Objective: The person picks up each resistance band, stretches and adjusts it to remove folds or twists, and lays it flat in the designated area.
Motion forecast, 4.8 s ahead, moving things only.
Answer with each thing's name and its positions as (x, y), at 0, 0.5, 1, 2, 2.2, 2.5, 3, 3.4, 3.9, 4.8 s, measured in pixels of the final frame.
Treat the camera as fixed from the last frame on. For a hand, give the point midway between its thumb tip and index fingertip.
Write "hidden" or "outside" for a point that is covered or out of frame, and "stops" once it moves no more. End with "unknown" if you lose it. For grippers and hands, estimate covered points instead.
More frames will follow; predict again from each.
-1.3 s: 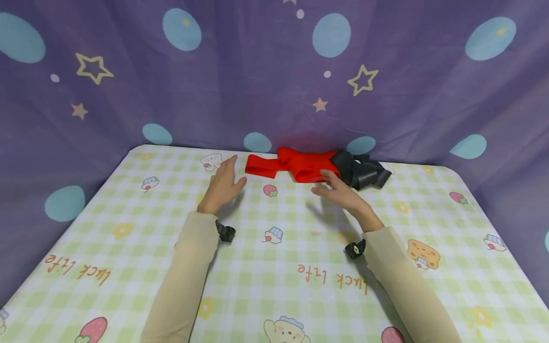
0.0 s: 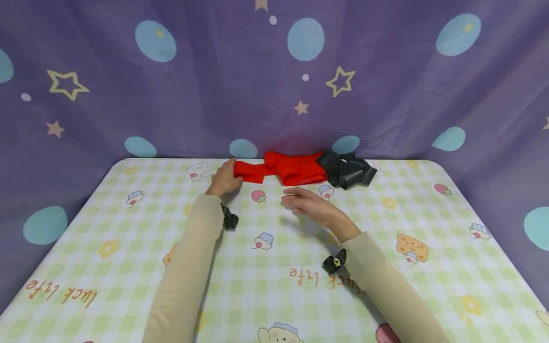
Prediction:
red resistance band: (260, 171) (262, 171) (254, 178) (258, 188) (258, 192) (258, 199) (260, 206) (265, 213) (265, 214) (270, 212)
left hand: (231, 168) (236, 173) (240, 184) (244, 196) (245, 202) (246, 210) (245, 221) (248, 232) (248, 244) (233, 246)
right hand: (280, 197) (275, 198) (267, 200) (256, 191) (257, 192) (258, 191) (265, 182) (272, 175) (276, 166) (299, 155)

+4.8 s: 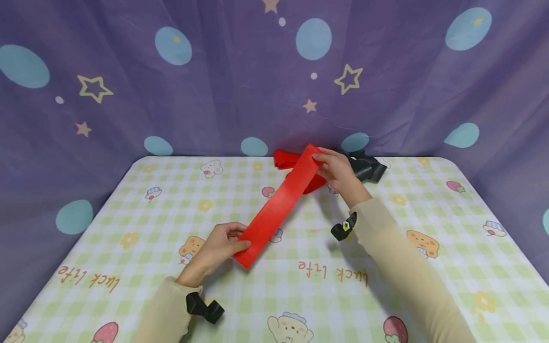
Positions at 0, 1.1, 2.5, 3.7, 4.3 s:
red resistance band: (279, 207) (275, 195) (264, 215) (262, 216) (258, 219)
left hand: (244, 238) (215, 206) (217, 182) (219, 171) (226, 169)
right hand: (308, 152) (324, 179) (303, 237) (294, 241) (276, 255)

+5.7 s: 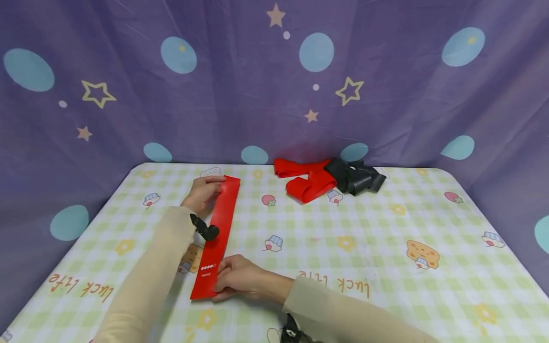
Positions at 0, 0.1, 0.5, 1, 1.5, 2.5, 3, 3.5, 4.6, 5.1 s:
red resistance band: (219, 232) (218, 231) (212, 232) (213, 234) (208, 245) (207, 249) (206, 244) stops
left hand: (216, 183) (215, 183) (212, 186) (213, 188) (209, 196) (209, 200) (213, 195) (223, 193) (263, 195) (278, 197)
right hand: (207, 282) (204, 283) (195, 286) (196, 289) (189, 306) (198, 315) (219, 291) (249, 257) (286, 190) (298, 182)

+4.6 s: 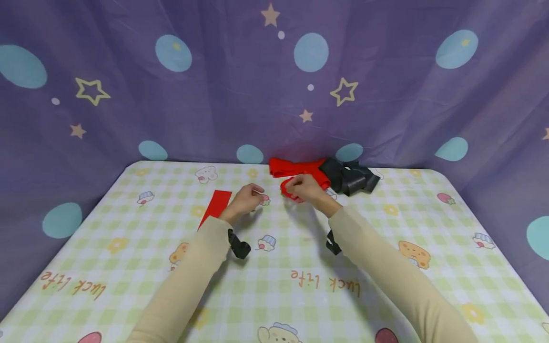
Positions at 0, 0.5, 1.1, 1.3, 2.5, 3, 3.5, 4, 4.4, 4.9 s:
red resistance band: (292, 191) (296, 191) (294, 192) (294, 194) (283, 198) (297, 189) (298, 192) (298, 192) (300, 190) (300, 187)
left hand: (257, 195) (272, 196) (278, 201) (277, 202) (267, 200) (264, 202) (257, 200) stops
right hand: (281, 189) (293, 182) (293, 185) (292, 188) (272, 198) (264, 207) (261, 221) (271, 200) (287, 196) (299, 184)

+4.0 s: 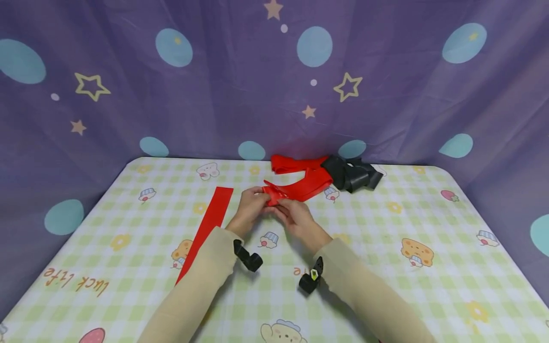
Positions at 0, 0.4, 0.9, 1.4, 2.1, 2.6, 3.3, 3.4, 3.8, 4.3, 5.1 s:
red resistance band: (300, 190) (302, 188) (302, 184) (303, 187) (309, 187) (309, 193) (305, 204) (305, 205) (293, 213) (281, 218) (257, 232)
left hand: (264, 195) (264, 196) (262, 197) (259, 200) (277, 214) (279, 228) (276, 245) (274, 246) (261, 255) (247, 265) (228, 288)
right hand: (273, 198) (289, 193) (302, 182) (306, 179) (320, 168) (322, 167) (319, 168) (321, 167) (311, 174) (297, 176) (269, 184)

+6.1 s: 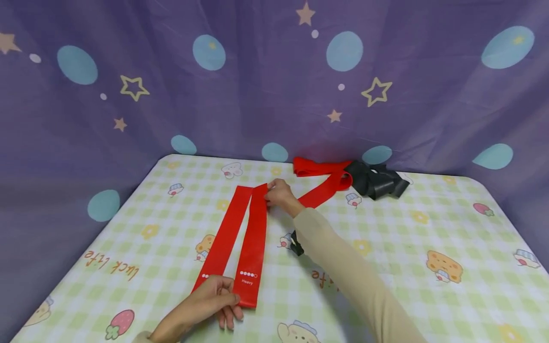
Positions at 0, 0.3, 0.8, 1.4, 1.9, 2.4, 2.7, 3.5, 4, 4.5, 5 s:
left hand: (233, 301) (233, 300) (231, 302) (231, 303) (223, 301) (217, 303) (219, 296) (232, 258) (239, 237) (252, 220) (261, 208)
right hand: (260, 194) (261, 193) (258, 194) (261, 194) (260, 195) (265, 195) (272, 192) (282, 198) (282, 209) (290, 213) (295, 213)

